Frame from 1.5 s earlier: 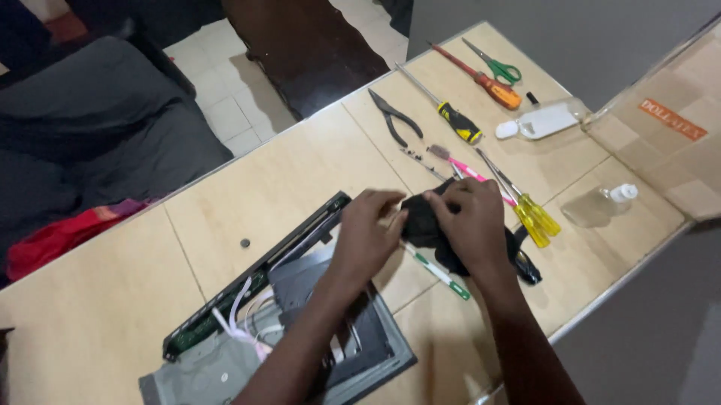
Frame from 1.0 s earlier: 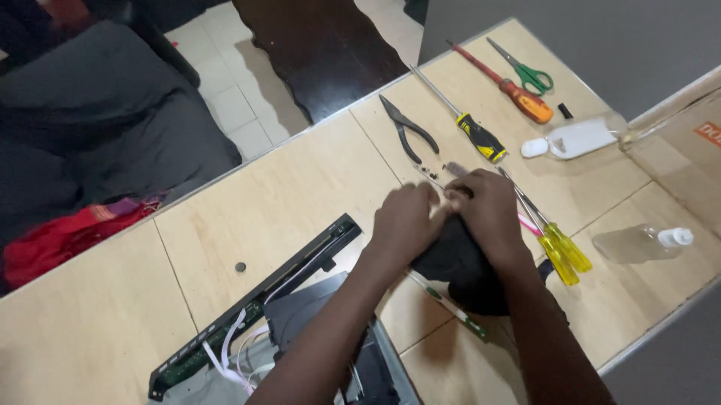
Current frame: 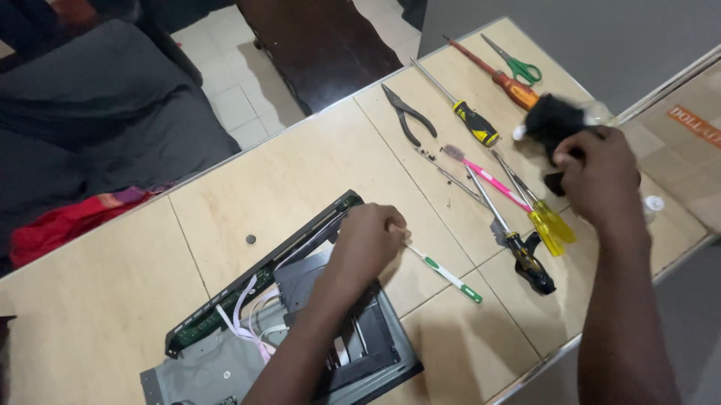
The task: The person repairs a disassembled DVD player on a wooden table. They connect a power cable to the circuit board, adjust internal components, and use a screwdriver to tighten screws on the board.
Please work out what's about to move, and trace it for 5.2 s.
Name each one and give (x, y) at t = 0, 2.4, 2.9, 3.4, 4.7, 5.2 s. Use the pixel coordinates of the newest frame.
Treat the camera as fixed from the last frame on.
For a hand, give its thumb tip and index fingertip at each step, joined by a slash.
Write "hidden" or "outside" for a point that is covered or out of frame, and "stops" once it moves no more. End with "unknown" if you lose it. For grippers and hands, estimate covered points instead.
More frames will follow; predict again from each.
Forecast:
long screwdriver with black taped handle: (513, 242) hidden hidden (516, 281) (410, 318) (248, 394)
left hand: (394, 227)/(406, 229) outside/(155, 400) outside/(167, 401) (297, 317)/(297, 316) outside outside

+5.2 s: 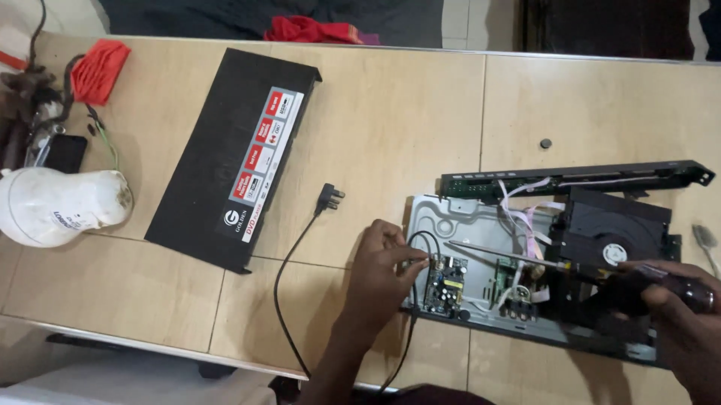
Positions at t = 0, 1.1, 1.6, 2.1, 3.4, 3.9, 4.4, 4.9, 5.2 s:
long screwdriver with black taped handle: (591, 272) hidden hidden hidden (472, 247) (478, 257) (480, 253) stops
left hand: (428, 265)/(427, 255) (418, 259)/(423, 254) (420, 252)/(423, 247) (443, 249)/(441, 251) (419, 264)/(428, 251) (414, 264)/(428, 249) (419, 262)/(430, 250) (439, 275)/(433, 245) (455, 297)/(428, 252)

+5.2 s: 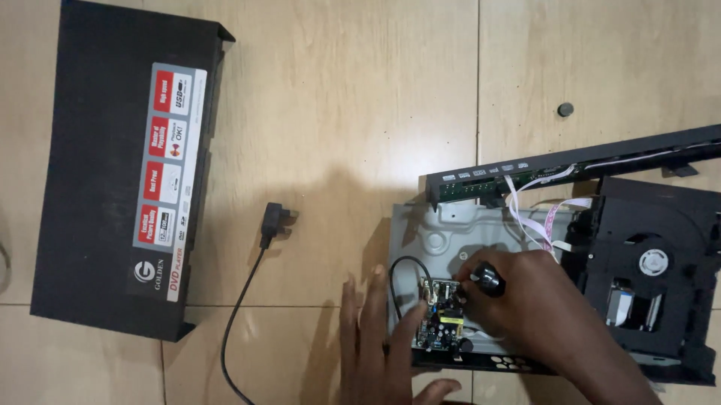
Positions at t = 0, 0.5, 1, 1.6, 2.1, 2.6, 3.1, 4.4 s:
long screwdriver with black taped handle: (487, 278) (487, 278) (490, 277) (488, 278) (488, 277) (491, 272) (500, 279) (439, 248)
left hand: (466, 380)/(423, 304) (429, 346)/(421, 319) (419, 340)/(422, 318) (428, 342)/(419, 318) (411, 312)/(415, 283) (403, 305)/(416, 294) (403, 303)/(419, 293) (416, 309)/(417, 297)
right hand: (466, 292)/(459, 280) (469, 297)/(463, 284) (469, 297)/(466, 287) (469, 294)/(464, 288) (473, 298)/(462, 286) (469, 287)/(463, 285) (470, 290)/(478, 293) (424, 282)/(438, 283)

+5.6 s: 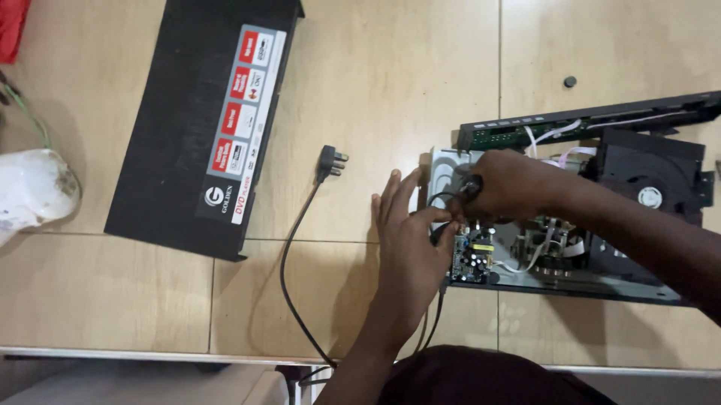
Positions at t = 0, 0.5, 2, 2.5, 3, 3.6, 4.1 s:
long screwdriver with black taped handle: (470, 187) (474, 190) (598, 203) (584, 196) (570, 209) (545, 225) (520, 233)
right hand: (461, 219)/(473, 223) (466, 216)/(468, 210) (637, 209)/(651, 165) (634, 199)/(643, 164) (607, 231)/(602, 184) (562, 272)/(531, 199) (542, 305)/(529, 243)

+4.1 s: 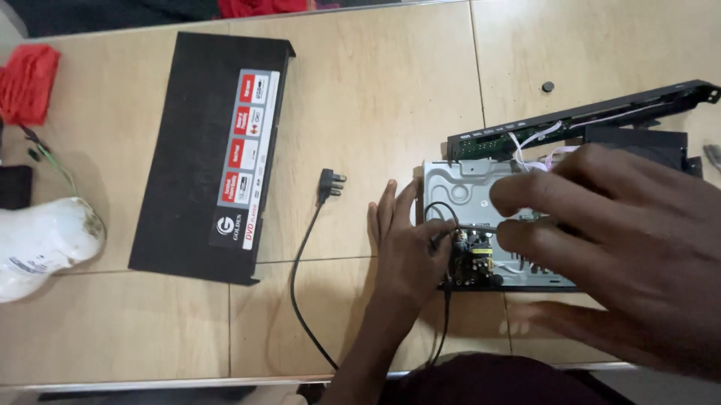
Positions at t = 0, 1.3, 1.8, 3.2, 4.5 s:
long screwdriver with black taped handle: (496, 230) (512, 192) (527, 191) (508, 203) (540, 211)
left hand: (449, 238)/(457, 231) (558, 221)/(529, 152) (461, 226)/(480, 209) (477, 219)/(483, 215) (481, 240)/(483, 239)
right hand: (523, 295)/(504, 238) (521, 173)/(611, 204) (645, 231)/(510, 205) (509, 217)/(572, 192) (498, 194)/(633, 246)

